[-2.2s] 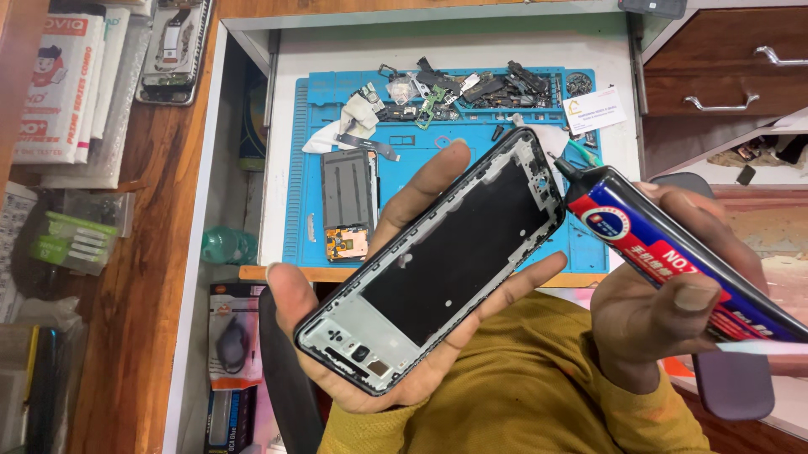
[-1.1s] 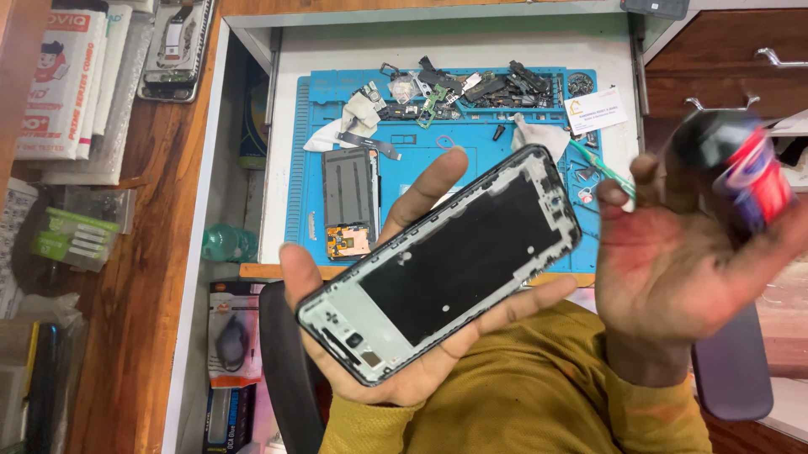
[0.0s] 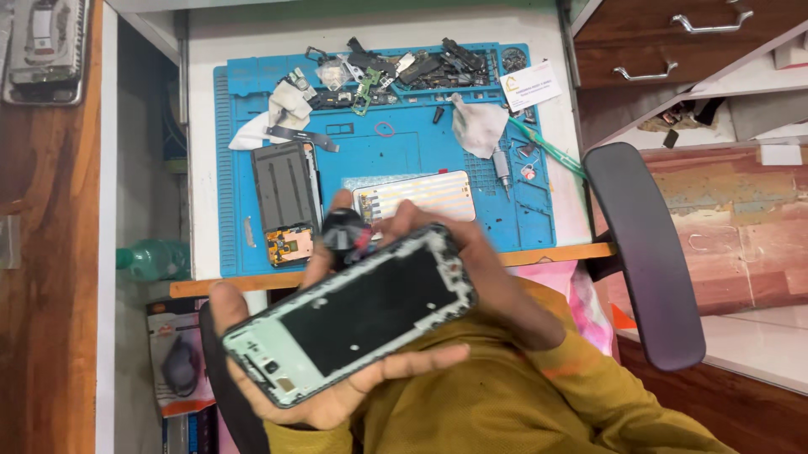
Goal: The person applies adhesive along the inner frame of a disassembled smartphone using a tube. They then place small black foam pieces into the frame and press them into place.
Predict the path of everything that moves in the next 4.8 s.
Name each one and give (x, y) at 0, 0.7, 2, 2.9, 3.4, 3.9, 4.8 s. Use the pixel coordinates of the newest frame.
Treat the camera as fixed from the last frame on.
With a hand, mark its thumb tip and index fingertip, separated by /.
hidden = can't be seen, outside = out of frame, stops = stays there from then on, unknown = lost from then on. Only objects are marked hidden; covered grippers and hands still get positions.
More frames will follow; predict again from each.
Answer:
smartphone frame: (351, 313) (328, 294) (385, 292) (385, 293) (386, 295) (389, 298) (404, 300)
red and blue adhesive tube: (351, 236) (311, 226) (366, 228) (366, 230) (369, 232) (371, 236) (398, 228)
small black tube cap: (438, 115) (444, 117) (376, 198) (376, 202) (378, 202) (380, 209) (384, 198)
left hand: (208, 276)/(344, 211) (200, 280)/(298, 196) (289, 262)/(364, 192) (287, 267)/(366, 196) (287, 266)/(367, 195) (291, 269)/(372, 200) (281, 253)/(380, 210)
right hand: (417, 248)/(402, 226) (466, 123)/(448, 109) (402, 176)/(399, 153) (402, 180)/(399, 159) (403, 179)/(400, 160) (403, 189)/(401, 174) (441, 255)/(425, 246)

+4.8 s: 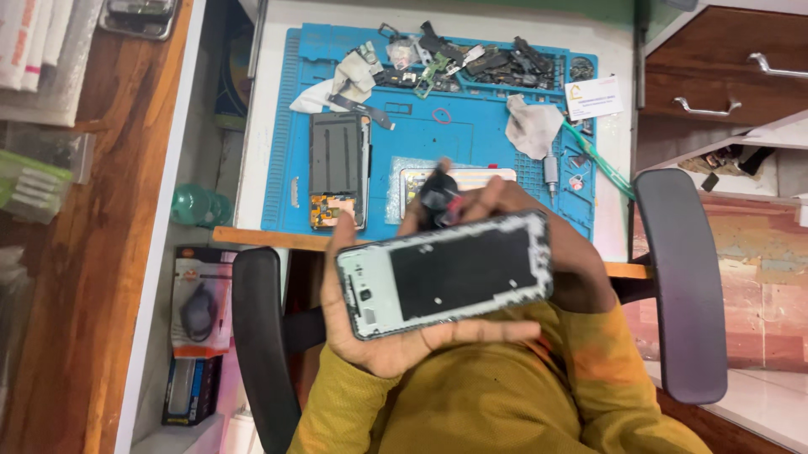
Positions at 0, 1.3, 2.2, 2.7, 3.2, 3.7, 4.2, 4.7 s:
smartphone frame: (444, 274) (297, 242) (325, 231) (323, 229) (359, 235) (427, 236) (426, 245) (432, 243)
red and blue adhesive tube: (443, 204) (451, 99) stops
small black tube cap: (441, 170) (442, 45) stops
replacement screen with striped backing: (461, 184) (461, 184) (510, 157) (466, 190) (415, 185) stops
clear bubble wrap sleeve: (399, 187) (399, 187) (497, 184) (453, 218) (406, 214) stops
small flat black piece: hidden hidden hidden hidden hidden hidden (551, 206) (569, 149)
left hand: (329, 212)/(432, 183) (206, 269)/(237, 131) (210, 245)/(266, 139) (209, 245)/(256, 141) (242, 240)/(290, 139) (326, 215)/(389, 129) (333, 231)/(397, 125) (339, 228)/(408, 129)
right hand: (474, 240)/(457, 229) (565, 171)/(573, 151) (503, 206)/(507, 136) (468, 227)/(457, 159) (512, 215)/(518, 189) (523, 206)/(515, 186) (537, 220)/(540, 207) (569, 177)/(585, 175)

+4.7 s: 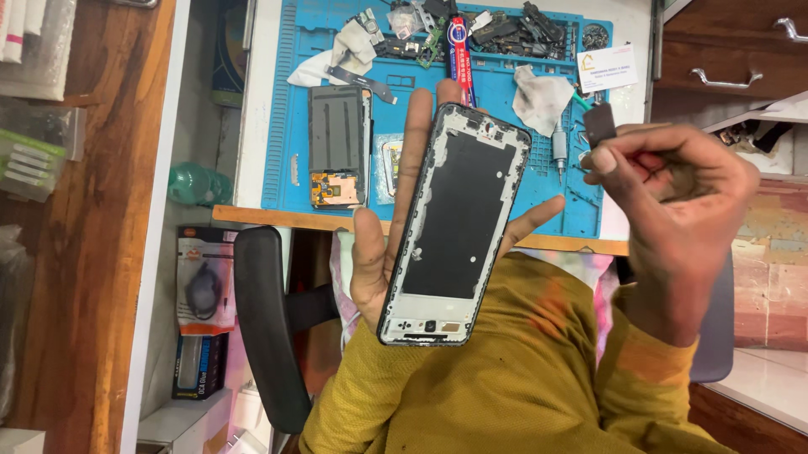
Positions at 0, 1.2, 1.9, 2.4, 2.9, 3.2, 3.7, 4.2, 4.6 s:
smartphone frame: (453, 224) (494, 255) (501, 255) (499, 255) (497, 255) (500, 257) (502, 258) (487, 250) (400, 234)
small flat black piece: (600, 124) (519, 158) (522, 161) (523, 162) (572, 152) (530, 173) (528, 173) (628, 146) (563, 115)
left hand: (356, 206)/(428, 98) (444, 265)/(479, 198) (465, 281)/(467, 145) (467, 280)/(467, 144) (461, 284)/(467, 146) (464, 283)/(470, 148) (469, 286)/(472, 153) (442, 277)/(440, 134) (354, 237)/(337, 129)
right hand: (599, 155)/(616, 153) (528, 174)/(546, 153) (529, 177)/(548, 158) (532, 174)/(549, 159) (574, 167)/(585, 163) (541, 187)/(561, 169) (536, 184)/(554, 171) (641, 166)/(639, 155) (566, 111)/(570, 105)

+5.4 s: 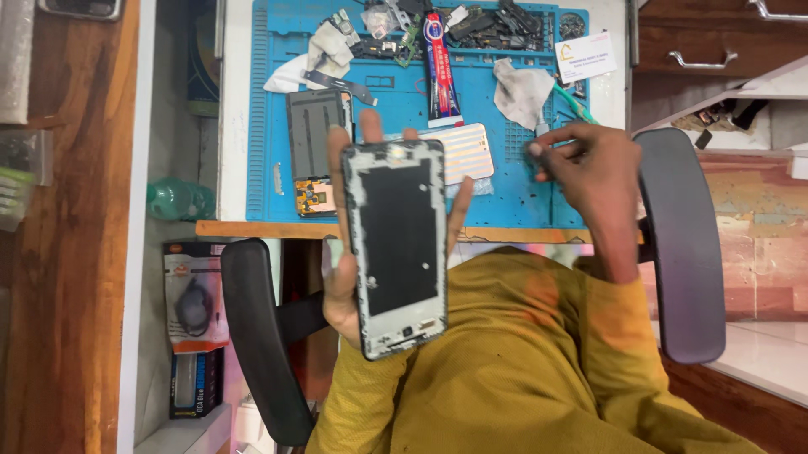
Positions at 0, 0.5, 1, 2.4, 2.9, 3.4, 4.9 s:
smartphone frame: (396, 247) (485, 265) (487, 263) (477, 258) (469, 254) (462, 237) (448, 189)
small flat black piece: (532, 151) (498, 176) (491, 176) (472, 187) (451, 208) (440, 227) (427, 261)
left hand: (350, 258)/(332, 133) (445, 273)/(438, 136) (441, 267)/(445, 139) (411, 239)/(452, 135) (390, 222)/(441, 138) (391, 199)/(436, 127) (387, 154)/(395, 86)
right hand: (535, 146)/(541, 139) (523, 183)/(530, 167) (508, 187)/(524, 164) (486, 189)/(497, 165) (468, 213)/(474, 197) (456, 238)/(459, 220) (456, 268)/(448, 250)

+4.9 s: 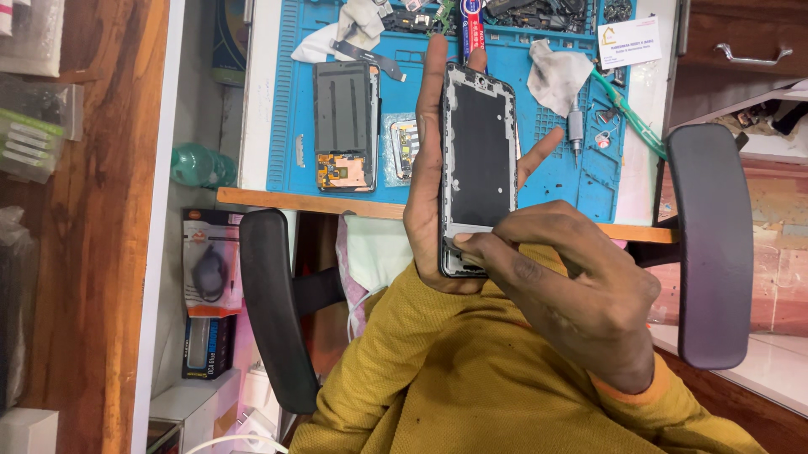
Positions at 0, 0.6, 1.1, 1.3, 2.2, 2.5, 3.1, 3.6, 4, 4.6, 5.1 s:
smartphone frame: (478, 172) (482, 171) (485, 172) (486, 171) (477, 166) (479, 168) (481, 169) (409, 180) (414, 179) (427, 177) (430, 182)
small flat black piece: (452, 243) (458, 243) (467, 244) (467, 241) (458, 260) (463, 263) (619, 112) (560, 117) (533, 120) (547, 129) (554, 138)
left hand: (419, 130)/(432, 59) (421, 123)/(440, 60) (428, 124)/(448, 58) (427, 124)/(447, 58) (424, 123)/(435, 59) (424, 122)/(438, 59) (420, 119)/(448, 52) (341, 137)/(361, 75) (350, 136)/(372, 76) (372, 129)/(395, 64) (380, 125)/(411, 61)
right hand: (481, 254)/(475, 234) (485, 249)/(486, 226) (492, 243)/(497, 220) (490, 241)/(494, 220) (482, 260)/(478, 245) (490, 255)/(481, 248) (616, 125)/(617, 108) (547, 123)/(542, 104) (533, 129)/(534, 134) (556, 137)/(553, 124) (561, 130)/(569, 131)

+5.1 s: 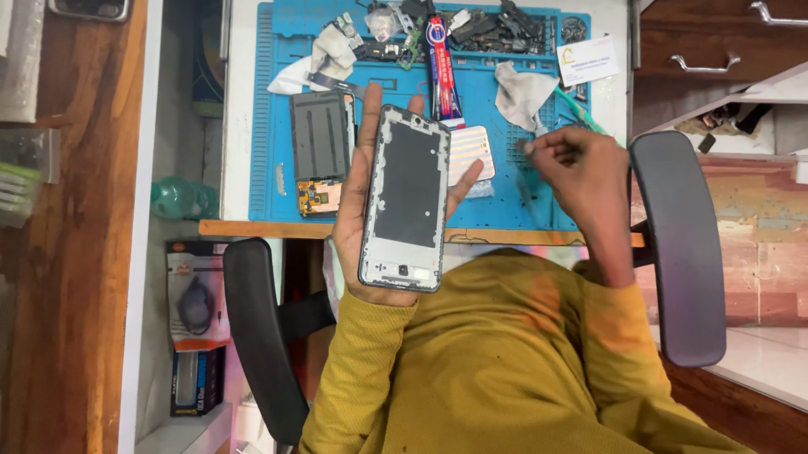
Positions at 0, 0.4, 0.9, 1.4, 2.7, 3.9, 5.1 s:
smartphone frame: (405, 199) (471, 213) (492, 219) (487, 218) (475, 202) (450, 219) (375, 183)
small flat black piece: (524, 149) (495, 236) (428, 248) (423, 260) (443, 294) (504, 205) (628, 184)
left hand: (353, 149)/(379, 87) (446, 158)/(495, 111) (479, 155)/(550, 113) (478, 157)/(531, 126) (457, 144)/(516, 111) (334, 167)/(406, 119) (224, 209)/(283, 105)
right hand: (530, 141)/(537, 142) (508, 227)/(518, 216) (450, 249)/(454, 222) (445, 257)/(438, 237) (457, 276)/(453, 272) (518, 201)/(505, 199) (631, 189)/(621, 185)

